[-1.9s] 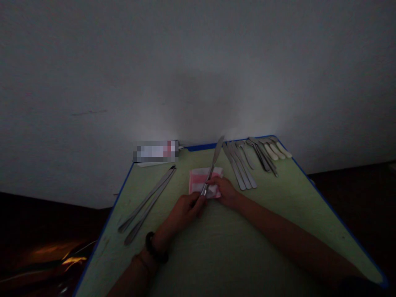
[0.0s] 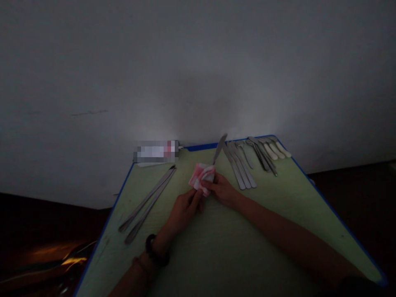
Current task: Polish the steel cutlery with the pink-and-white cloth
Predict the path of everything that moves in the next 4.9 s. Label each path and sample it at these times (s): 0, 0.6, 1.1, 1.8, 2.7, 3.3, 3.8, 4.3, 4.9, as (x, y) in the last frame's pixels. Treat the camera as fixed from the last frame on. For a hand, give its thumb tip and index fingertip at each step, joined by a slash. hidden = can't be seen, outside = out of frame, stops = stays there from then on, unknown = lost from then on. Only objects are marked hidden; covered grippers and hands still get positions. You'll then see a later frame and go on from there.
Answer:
steel table knife: (212, 167) (211, 167) (210, 168) (210, 166) (209, 168) (208, 168) (219, 170) (214, 144) (225, 139)
pink-and-white cloth: (202, 178) (200, 180) (200, 180) (200, 180) (200, 182) (201, 179) (223, 153) (226, 116) (215, 121)
left hand: (203, 192)/(202, 206) (203, 194)/(200, 210) (201, 193)/(200, 209) (205, 196)/(203, 210) (204, 196)/(198, 213) (204, 199)/(203, 214) (205, 203)/(203, 220) (196, 169)/(194, 195) (205, 153)/(197, 170)
right hand: (202, 183)/(202, 179) (199, 186)/(200, 181) (199, 187)/(199, 181) (202, 187)/(200, 181) (201, 187)/(199, 184) (203, 180)/(201, 180) (226, 150)/(223, 154) (230, 117)/(226, 120) unknown

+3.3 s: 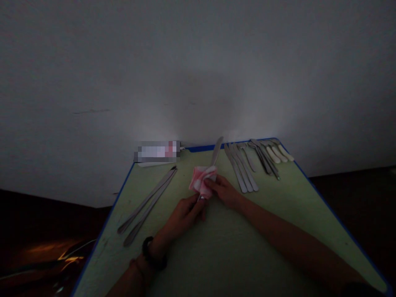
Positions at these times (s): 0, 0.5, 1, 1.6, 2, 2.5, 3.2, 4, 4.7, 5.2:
steel table knife: (210, 170) (221, 173) (218, 146) (228, 141) (217, 131) (220, 134) (222, 140) (214, 140) (209, 140) (213, 138)
pink-and-white cloth: (203, 181) (226, 156) (231, 119) (219, 123) (214, 125) (220, 126) (222, 133) (211, 138) (221, 133) (215, 134)
left hand: (206, 202)/(204, 217) (206, 206)/(204, 223) (198, 171)/(195, 197) (208, 155)/(199, 172) (200, 153)/(195, 170) (201, 155)/(199, 171) (206, 163)/(202, 178) (202, 162)/(194, 180) (188, 153)/(188, 169) (191, 155)/(197, 160)
right hand: (205, 182)/(203, 182) (229, 152)/(226, 156) (235, 120)/(230, 122) unknown

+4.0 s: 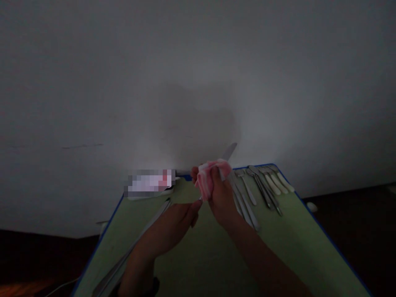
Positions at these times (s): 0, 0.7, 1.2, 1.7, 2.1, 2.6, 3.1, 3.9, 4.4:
steel table knife: (213, 179) (209, 180) (212, 177) (223, 182) (220, 182) (215, 176) (216, 183) (215, 199) (208, 177)
pink-and-white cloth: (211, 177) (221, 172) (215, 173) (240, 165) (227, 172) (209, 182) (243, 171) (226, 181) (202, 188)
left hand: (201, 205)/(192, 228) (185, 197)/(185, 214) (189, 198)/(195, 200) (195, 209)/(198, 206) (196, 210)/(196, 214) (194, 208)/(194, 212) (179, 206)/(184, 210) (192, 279)/(184, 262) (193, 218)/(190, 229)
right hand: (218, 166)/(203, 168) (223, 161)/(212, 161) (216, 164)/(212, 164) (245, 154)/(240, 152) (231, 160)/(223, 160) (211, 169)/(205, 167) (248, 160)/(246, 160) (232, 166)/(227, 168) (203, 176)/(197, 176)

